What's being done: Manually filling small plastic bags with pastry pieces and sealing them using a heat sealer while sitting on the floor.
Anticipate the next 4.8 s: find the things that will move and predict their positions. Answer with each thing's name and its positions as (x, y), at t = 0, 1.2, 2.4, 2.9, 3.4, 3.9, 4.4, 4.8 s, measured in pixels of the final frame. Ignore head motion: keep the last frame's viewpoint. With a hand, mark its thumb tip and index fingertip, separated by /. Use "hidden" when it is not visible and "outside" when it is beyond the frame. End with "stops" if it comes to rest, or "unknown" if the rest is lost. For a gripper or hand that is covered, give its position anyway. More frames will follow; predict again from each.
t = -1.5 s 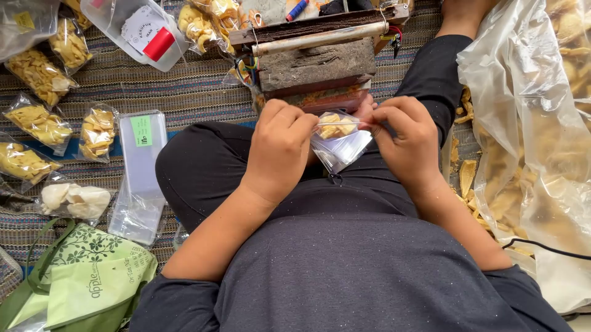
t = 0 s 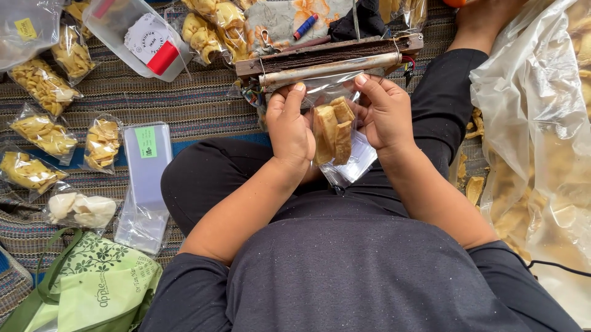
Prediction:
small clear plastic bag: (333, 123) (329, 146) (322, 192) hidden hidden hidden hidden hidden
small clear plastic bag: hidden hidden hidden hidden hidden hidden (358, 163) (346, 159)
left hand: (300, 82)/(297, 89) (302, 113)/(300, 117) (313, 208)/(296, 150) (322, 159)/(332, 154) (336, 164)/(337, 162) (329, 173)/(341, 159) (325, 170)/(326, 156) (319, 155)/(312, 152)
right hand: (359, 77)/(359, 79) (363, 114)/(363, 113) (348, 225)/(344, 204) (419, 146)/(429, 126) (343, 182)/(350, 157) (348, 177)/(353, 173) (398, 157)/(400, 157) (392, 153)/(393, 148)

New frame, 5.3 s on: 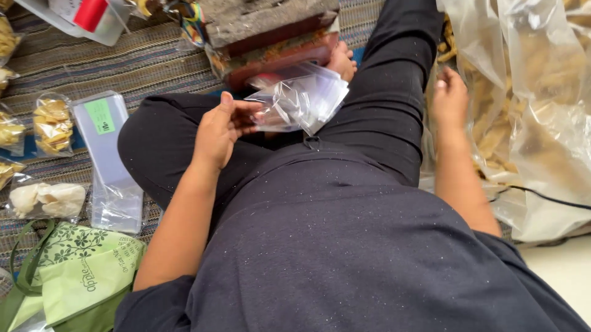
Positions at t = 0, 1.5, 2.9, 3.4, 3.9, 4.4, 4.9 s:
small clear plastic bag: (280, 103) (293, 104) (337, 120) (310, 106) (310, 105) (334, 100) (312, 84)
pair of yellow pastry strips: hidden hidden (454, 74) (363, 123) (311, 108) (323, 105) (310, 106)
left hand: (226, 90)/(258, 103) (278, 140)/(277, 123) (298, 128)/(337, 77) (311, 129)/(331, 83) (306, 124)/(318, 82) (337, 157)/(312, 51) (310, 105)/(320, 79)
right hand: (442, 83)/(445, 69) (442, 112)/(450, 95) (459, 85)/(469, 70) (366, 133)/(370, 115) (331, 135)/(325, 93) (347, 106)/(339, 105) (462, 82)/(463, 65)

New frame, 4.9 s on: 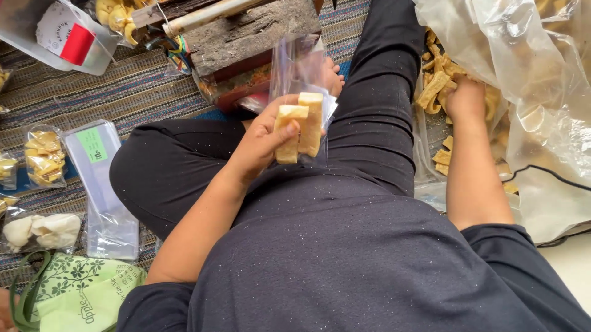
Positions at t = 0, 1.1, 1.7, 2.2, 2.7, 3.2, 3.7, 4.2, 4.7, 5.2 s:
small clear plastic bag: (300, 106) (324, 142) (309, 143) (312, 119) (310, 120) (328, 154) (310, 144) (294, 119) (285, 111) (266, 81)
pair of yellow pastry strips: (299, 127) (314, 143) (308, 153) (307, 139) hidden hidden hidden hidden (287, 127) (273, 95)
yellow pastry strip: hidden (320, 114) (309, 127) (309, 114) hidden hidden hidden hidden (278, 97) (252, 60)
left hand: (299, 128)/(308, 100) (313, 155)/(318, 120) (310, 155)/(311, 124) (308, 143)/(303, 111) (287, 120)/(287, 97) (290, 165)/(281, 155) (270, 140)/(247, 143) (266, 112)/(262, 101) (259, 85)/(258, 88) (223, 44)/(225, 49)
right hand: (454, 92)/(455, 75) (337, 119)/(344, 98) (323, 165)/(320, 129) (344, 111)/(345, 89) (337, 123)/(347, 120) (375, 162)/(381, 151) (361, 128)/(378, 120) (319, 107)/(317, 90) (300, 78)/(310, 84) (281, 32)/(284, 36)

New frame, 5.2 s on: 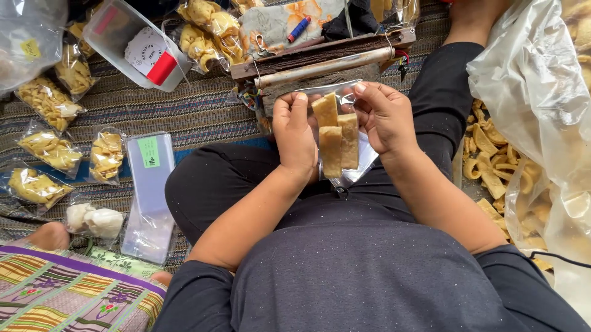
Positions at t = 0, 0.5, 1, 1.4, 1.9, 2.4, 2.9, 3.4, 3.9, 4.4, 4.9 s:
small clear plastic bag: (334, 131) (333, 125) (333, 123) (332, 123) (331, 148) (341, 185) (332, 175) (358, 174) hidden hidden hidden
pair of yellow pastry strips: (338, 146) (336, 140) (337, 138) (336, 137) (337, 156) (337, 174) (338, 192) hidden hidden hidden hidden
yellow pastry strip: (325, 110) (322, 103) (323, 101) (322, 101) (323, 119) (324, 137) (325, 155) hidden hidden hidden hidden
left hand: (304, 94)/(304, 98) (299, 87)/(295, 92) (300, 83)/(295, 92) (300, 82)/(295, 91) (311, 123)/(307, 125) (334, 171)/(332, 173) (278, 160)/(288, 146) (263, 163)/(307, 139) (331, 162)/(328, 164) (343, 175)/(336, 176) (327, 184)/(328, 158)
right hand: (358, 88)/(358, 90) (356, 79)/(356, 81) (357, 77)/(357, 81) (357, 77)/(357, 80) (367, 121)/(368, 122) (342, 170)/(348, 164) (343, 202)/(343, 183) (390, 197)/(377, 165) (378, 159)/(384, 148) (342, 177)/(345, 171) (391, 146)/(382, 150)

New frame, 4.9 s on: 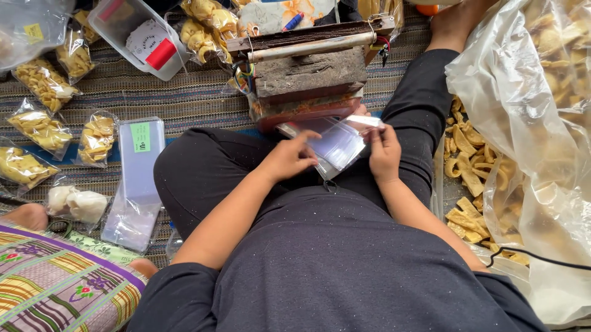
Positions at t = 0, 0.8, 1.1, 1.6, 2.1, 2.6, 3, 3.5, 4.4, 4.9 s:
small clear plastic bag: (356, 129) (303, 140) (300, 143) (325, 145) (332, 144) (378, 155) (356, 156) (352, 159) (375, 146) (373, 179)
curled and straight pastry pair: hidden hidden hidden hidden hidden (485, 171) (369, 159) (368, 157) (367, 155) (367, 165)
left hand: (316, 164)/(318, 138) (297, 147)/(292, 140) (288, 154)/(290, 141) (313, 155)/(329, 137) (325, 167)/(347, 126) (358, 180)/(391, 149) (346, 174)/(366, 133) (340, 172)/(364, 140) (355, 162)/(364, 142) (361, 178)/(365, 152)
right hand: (375, 128)/(367, 132) (448, 128)/(444, 120) (462, 178)/(478, 162) (451, 159)/(473, 147) (457, 161)/(471, 153) (506, 206)/(546, 178) (366, 180)/(380, 169) (354, 169)/(356, 165) (466, 166)/(472, 155) (567, 186)/(571, 162)

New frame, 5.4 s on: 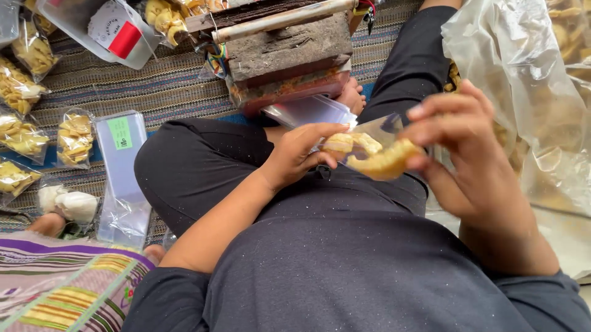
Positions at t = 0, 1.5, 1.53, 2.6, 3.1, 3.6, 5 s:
small clear plastic bag: (358, 144) (345, 142) (345, 142) (354, 150) (335, 131) (321, 125) (309, 77)
left hand: (336, 169)/(343, 128) (329, 137)/(330, 115) (328, 138)/(329, 118) (321, 149)/(304, 148) (315, 126)/(314, 116) (306, 117)/(300, 116) (275, 34)/(272, 45)
right hand: (404, 157)/(424, 133) (368, 141)/(375, 138) (368, 141)/(375, 139) (402, 148)/(422, 147) (358, 122)/(362, 104) (350, 111)/(359, 111) (331, 27)/(333, 31)

